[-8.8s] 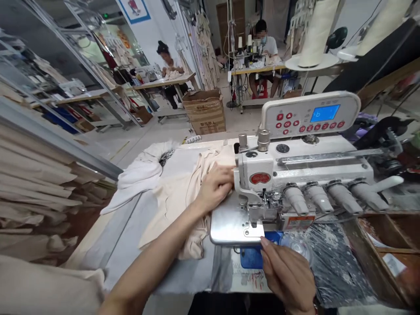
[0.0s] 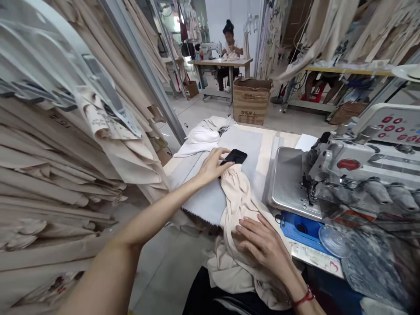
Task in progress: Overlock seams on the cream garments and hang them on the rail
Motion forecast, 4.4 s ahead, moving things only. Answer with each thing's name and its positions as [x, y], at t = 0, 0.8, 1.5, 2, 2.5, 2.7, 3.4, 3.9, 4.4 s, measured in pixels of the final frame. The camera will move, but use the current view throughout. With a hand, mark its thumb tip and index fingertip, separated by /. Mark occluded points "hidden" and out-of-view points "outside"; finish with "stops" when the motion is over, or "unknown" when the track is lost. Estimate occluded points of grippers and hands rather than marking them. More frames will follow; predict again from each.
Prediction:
cream garment: [244, 236] [249, 258] [279, 269] outside outside outside [279, 311] [296, 309] [285, 275]
black smartphone: [234, 158] [251, 176] stops
left hand: [230, 165]/[230, 157] [229, 216]/[248, 201] [272, 272]/[296, 219] [283, 234]/[299, 220] [297, 234]/[291, 230] [282, 225]/[290, 227] [273, 201]/[280, 202] [288, 204]/[305, 205] [296, 196]/[287, 198]
right hand: [242, 242]/[235, 229] [256, 231]/[248, 237] [315, 227]/[276, 191] [333, 219]/[290, 220] unknown

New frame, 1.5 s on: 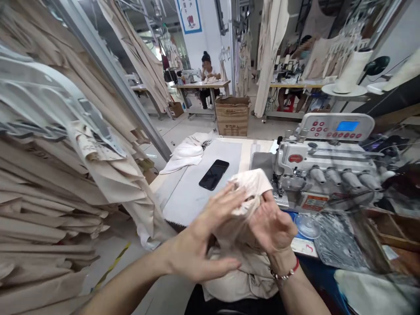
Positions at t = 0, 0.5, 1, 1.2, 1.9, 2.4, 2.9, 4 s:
cream garment: [241, 236] [253, 263] [252, 283] [243, 281] [243, 267] [252, 259] [253, 246] [269, 231]
left hand: [238, 240]/[245, 193] [240, 207]/[246, 192] [247, 204]/[247, 205] [229, 195]/[239, 198] [231, 185]/[239, 186] [236, 183]/[247, 181] [257, 183]/[252, 187] [279, 205]/[290, 197]
right hand: [266, 202]/[242, 183] [270, 190]/[247, 199] unknown

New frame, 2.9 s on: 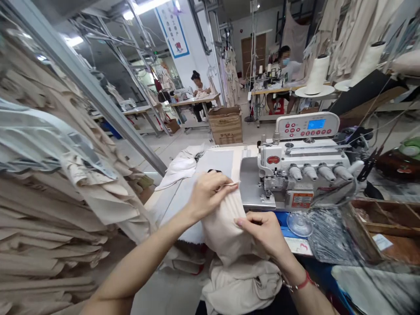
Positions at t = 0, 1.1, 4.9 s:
cream garment: [235, 249] [256, 233] [247, 214]
left hand: [236, 187]/[232, 191] [264, 206]/[273, 197] [240, 234]/[232, 229]
right hand: [233, 221]/[240, 236] [267, 239]/[266, 256] [257, 223]/[257, 237]

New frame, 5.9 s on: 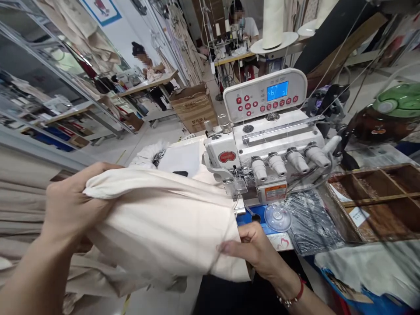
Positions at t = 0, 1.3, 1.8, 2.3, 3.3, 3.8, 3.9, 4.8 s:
cream garment: [167, 223] [188, 218] [201, 220] [187, 224] [180, 241] [157, 241] [157, 236] [155, 242]
left hand: [118, 178]/[123, 175] [228, 218]/[239, 208] [189, 231]/[190, 217] [225, 217]/[231, 211] unknown
right hand: [215, 245]/[232, 255] [241, 230]/[239, 245] [237, 238]/[246, 262] [235, 232]/[245, 262] [215, 252]/[224, 266] [234, 256]/[233, 273] [215, 275]/[212, 285] [232, 235]/[234, 233]

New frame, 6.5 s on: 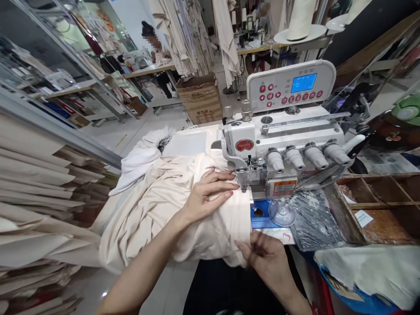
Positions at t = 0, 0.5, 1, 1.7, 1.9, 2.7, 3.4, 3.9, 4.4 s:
cream garment: [174, 206] [173, 209] [167, 220] [168, 234] [168, 252] [178, 273] [174, 225] [188, 201] [185, 194]
right hand: [235, 238]/[246, 260] [236, 246]/[240, 263] [238, 283]/[229, 279] outside/[237, 309] outside outside outside unknown

